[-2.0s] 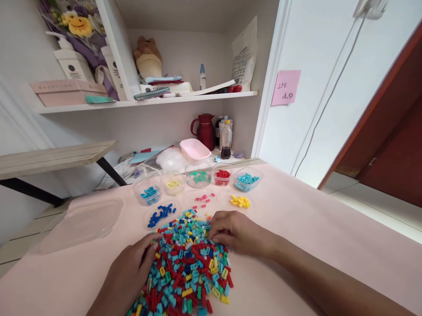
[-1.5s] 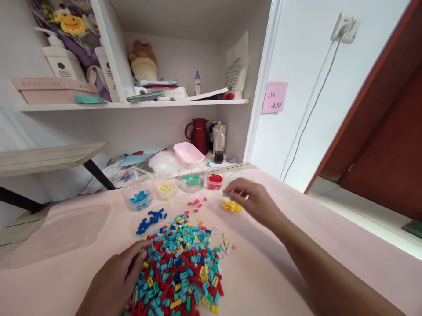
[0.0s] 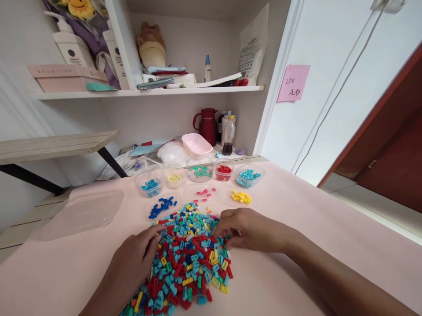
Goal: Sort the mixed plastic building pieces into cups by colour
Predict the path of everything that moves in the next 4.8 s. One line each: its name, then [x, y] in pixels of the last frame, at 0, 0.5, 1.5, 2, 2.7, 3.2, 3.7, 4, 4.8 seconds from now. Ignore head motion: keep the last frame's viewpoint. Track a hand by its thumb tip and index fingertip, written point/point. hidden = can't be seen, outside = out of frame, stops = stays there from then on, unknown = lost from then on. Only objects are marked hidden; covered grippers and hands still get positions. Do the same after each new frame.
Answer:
light blue building piece: hidden hidden hidden [213, 228] [263, 170] hidden hidden hidden hidden
left hand: [158, 235]/[166, 227] [160, 236]/[167, 229] [158, 237]/[167, 229] [158, 238]/[166, 230] [163, 240]/[172, 229] [163, 241]/[170, 231] [163, 241]/[173, 233] [157, 232]/[167, 226] [155, 231]/[164, 230]
right hand: [230, 249]/[216, 243] [229, 235]/[218, 239] [222, 247]/[215, 248] [214, 230]/[212, 231] [269, 161]/[264, 159] [280, 161]/[263, 162] [275, 158]/[253, 158] [244, 178]/[225, 182] [213, 246]/[198, 225]

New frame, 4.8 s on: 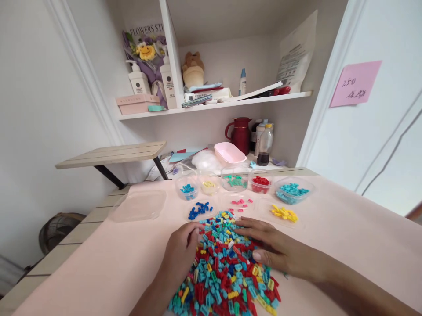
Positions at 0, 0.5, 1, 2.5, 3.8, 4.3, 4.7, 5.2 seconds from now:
left hand: [198, 230]/[205, 230] [183, 229]/[192, 227] [196, 233]/[205, 232] [188, 226]/[194, 224] stops
right hand: [256, 256]/[237, 232] [252, 236]/[240, 217] [251, 250]/[234, 230] [257, 213]/[241, 207] [236, 221]/[226, 215] [242, 216]/[230, 212] [238, 219]/[230, 216] [237, 218]/[223, 212]

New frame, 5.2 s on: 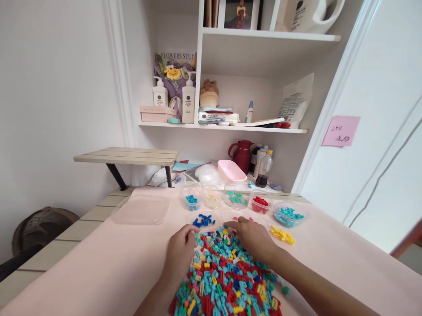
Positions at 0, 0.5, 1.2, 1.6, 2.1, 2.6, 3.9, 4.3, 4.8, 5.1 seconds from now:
left hand: [194, 233]/[200, 234] [194, 232]/[200, 232] [199, 232]/[200, 227] [201, 232]/[200, 229] [202, 233]/[201, 229] [205, 233]/[203, 229] stops
right hand: [241, 233]/[227, 226] [239, 234]/[228, 235] [280, 229]/[268, 228] [274, 253]/[260, 247] [271, 254]/[263, 255] [271, 246]/[265, 248] [276, 233]/[266, 233] [270, 258]/[260, 253] [273, 269]/[265, 259] [275, 270]/[269, 263]

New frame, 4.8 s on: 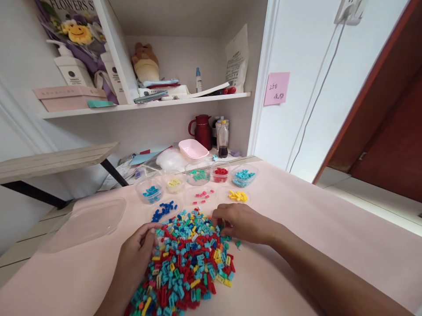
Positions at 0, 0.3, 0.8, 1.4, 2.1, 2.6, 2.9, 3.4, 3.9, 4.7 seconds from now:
light blue building piece: hidden hidden [219, 223] [253, 172] hidden hidden hidden hidden hidden hidden
left hand: [157, 230]/[161, 224] [157, 230]/[162, 225] [158, 230]/[161, 226] [159, 230]/[162, 227] [159, 230]/[163, 227] [162, 232]/[165, 230] stops
right hand: [226, 234]/[219, 229] [227, 235]/[221, 231] [223, 226]/[220, 222] [257, 165]/[254, 163] [231, 211]/[224, 211] [230, 218]/[222, 224] [224, 221]/[218, 223] [223, 224]/[218, 225] [226, 229]/[222, 225] [217, 222]/[220, 217]

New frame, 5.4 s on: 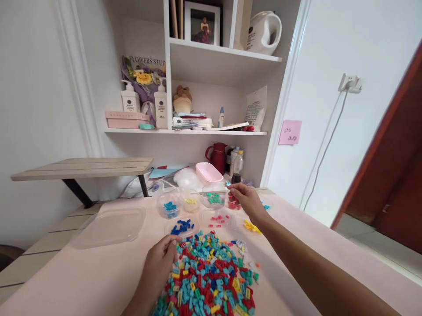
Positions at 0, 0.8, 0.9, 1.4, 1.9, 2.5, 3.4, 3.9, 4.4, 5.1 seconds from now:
green building piece: hidden hidden hidden hidden hidden hidden [257, 291] [257, 290] [257, 289] [230, 186]
left hand: [179, 241]/[182, 240] [185, 241]/[185, 239] [185, 242]/[185, 240] [187, 246]/[189, 244] [187, 246]/[190, 248] [185, 247]/[189, 246] [187, 246]/[189, 246] [187, 246]/[188, 246] [187, 248]/[188, 249] [185, 245]/[188, 247]
right hand: [232, 189]/[228, 190] [272, 284]/[266, 278] [267, 280]/[265, 276] [264, 280]/[261, 276] [254, 247]/[258, 262] [272, 284]/[267, 279] [258, 270]/[250, 274] [261, 293]/[264, 288] [260, 293]/[257, 292] [231, 187]/[230, 185]

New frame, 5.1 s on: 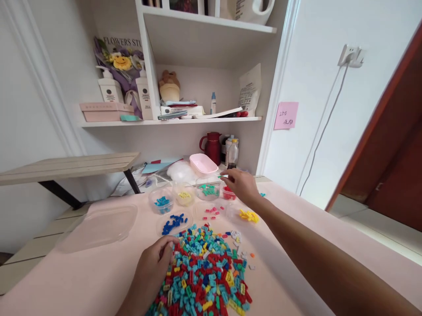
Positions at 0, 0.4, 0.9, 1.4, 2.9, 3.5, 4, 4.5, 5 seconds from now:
right hand: [223, 178]/[222, 176] [233, 191]/[230, 196] [241, 246]/[234, 242] [248, 282]/[236, 271] [243, 250]/[229, 246] [238, 243]/[230, 240] [238, 243]/[232, 242] [236, 243]/[233, 242] [218, 169]/[218, 169]

